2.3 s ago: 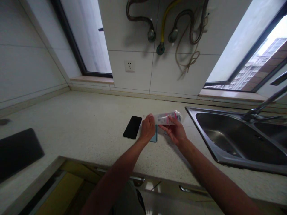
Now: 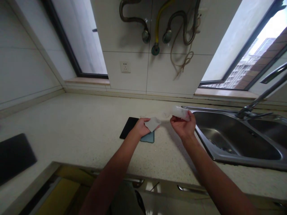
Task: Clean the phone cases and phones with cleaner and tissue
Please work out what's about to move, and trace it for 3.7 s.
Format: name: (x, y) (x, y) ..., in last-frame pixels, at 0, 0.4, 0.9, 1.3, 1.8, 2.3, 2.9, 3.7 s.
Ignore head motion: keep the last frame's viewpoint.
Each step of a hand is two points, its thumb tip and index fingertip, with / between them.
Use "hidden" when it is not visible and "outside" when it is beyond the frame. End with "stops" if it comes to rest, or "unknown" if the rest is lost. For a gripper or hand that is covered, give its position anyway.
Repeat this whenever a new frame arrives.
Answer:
white and pink cleaner tube: (181, 113) (169, 117) (163, 122) (170, 115) (173, 117) (168, 119) (181, 113) (181, 118)
left hand: (150, 120)/(154, 118) (151, 117)/(158, 117) (151, 116)/(157, 117) (152, 119)/(155, 118) (156, 122)/(156, 120) (155, 122)/(154, 119) (155, 121)/(156, 118) (153, 118)/(152, 115)
right hand: (188, 111)/(185, 111) (166, 118)/(170, 114) (159, 126)/(163, 118) (181, 109)/(179, 110) (180, 110)/(179, 113) (163, 118)/(166, 118) (176, 110)/(178, 113) (190, 110)/(191, 109)

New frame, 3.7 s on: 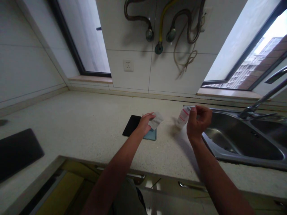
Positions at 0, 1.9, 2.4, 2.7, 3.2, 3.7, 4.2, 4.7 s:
white folded tissue: (155, 121) (163, 122) (163, 124) (164, 124) (169, 115) (155, 118) (150, 131) (150, 133)
light blue cartoon phone case: (151, 134) (153, 128) (158, 133) (157, 134) (158, 131) (156, 133) (149, 124) (148, 125)
left hand: (156, 116)/(155, 113) (152, 117)/(152, 120) (157, 117)/(161, 120) (160, 117)/(164, 119) (153, 114)/(165, 119) (148, 112)/(161, 116) (139, 109)/(151, 111) (140, 109)/(151, 114)
right hand: (193, 108)/(194, 108) (167, 117)/(167, 117) (166, 117)/(165, 117) (166, 116)/(165, 117) (168, 115)/(170, 116) (154, 128)/(149, 125) (153, 142)/(147, 142) (157, 135)/(153, 137)

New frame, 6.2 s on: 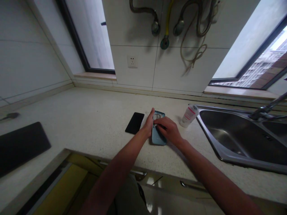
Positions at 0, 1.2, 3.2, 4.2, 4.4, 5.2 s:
white folded tissue: (157, 118) (156, 120) (164, 126) (169, 127) (167, 119) (158, 122)
left hand: (154, 107)/(162, 116) (148, 107)/(156, 114) (159, 110)/(156, 117) (157, 112)/(160, 109) (154, 111)/(158, 109) (147, 108)/(158, 111)
right hand: (158, 125)/(153, 124) (156, 126)/(154, 121) (165, 118)/(166, 122) (164, 117)/(163, 120) (171, 114)/(170, 116) (157, 127)/(154, 127)

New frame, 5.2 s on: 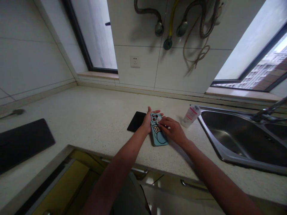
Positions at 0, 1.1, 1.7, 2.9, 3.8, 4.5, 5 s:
white folded tissue: (160, 121) (159, 142) (174, 113) (153, 144) (162, 121) (170, 122) (170, 119)
light blue cartoon phone case: (158, 130) (157, 129) (159, 132) (157, 128) (158, 131) (166, 133) (168, 138)
left hand: (149, 107)/(160, 111) (151, 107)/(160, 111) (153, 108)/(164, 113) (151, 106)/(159, 111) (154, 108)/(161, 112) (167, 119)/(164, 115) (168, 128)/(170, 126)
right hand: (159, 126)/(156, 126) (162, 144)/(159, 146) (177, 111)/(176, 111) (160, 149)/(158, 150) (163, 122)/(165, 124) (173, 113)/(174, 119) (176, 112)/(176, 117)

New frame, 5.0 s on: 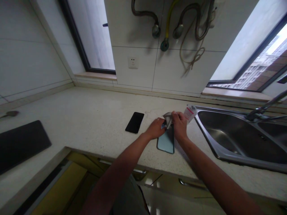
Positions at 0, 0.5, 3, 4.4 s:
white folded tissue: (168, 119) (172, 121) (168, 121) (155, 118)
black smartphone: (135, 122) (135, 122) (154, 125) (157, 129)
left hand: (166, 128)/(168, 126) (166, 127)/(168, 123) (149, 113)/(158, 118) (150, 111)/(163, 115)
right hand: (174, 112)/(173, 117) (173, 110)/(171, 120) (169, 112)/(169, 115) (157, 121)/(153, 116)

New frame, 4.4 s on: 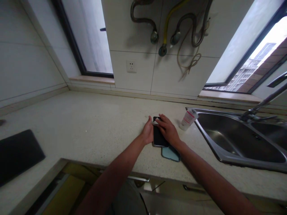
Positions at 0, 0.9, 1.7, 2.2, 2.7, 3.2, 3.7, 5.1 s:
white folded tissue: (156, 122) (155, 139) (167, 118) (153, 124) (147, 134) (153, 132) (159, 121) (149, 139)
black smartphone: (160, 134) (155, 127) (157, 134) (160, 138) (153, 124) (153, 125) (156, 132) (154, 128)
left hand: (151, 116)/(165, 119) (145, 115)/(159, 118) (148, 116)/(164, 121) (147, 116)/(163, 121) (139, 116)/(156, 117) (140, 114)/(156, 115) (147, 115)/(162, 119) (142, 115)/(157, 118)
right hand: (158, 125)/(154, 121) (157, 143)/(157, 144) (168, 117)/(169, 120) (156, 129)/(152, 126) (153, 142)/(151, 142) (156, 135)/(159, 139) (163, 120)/(162, 122) (151, 143)/(149, 145)

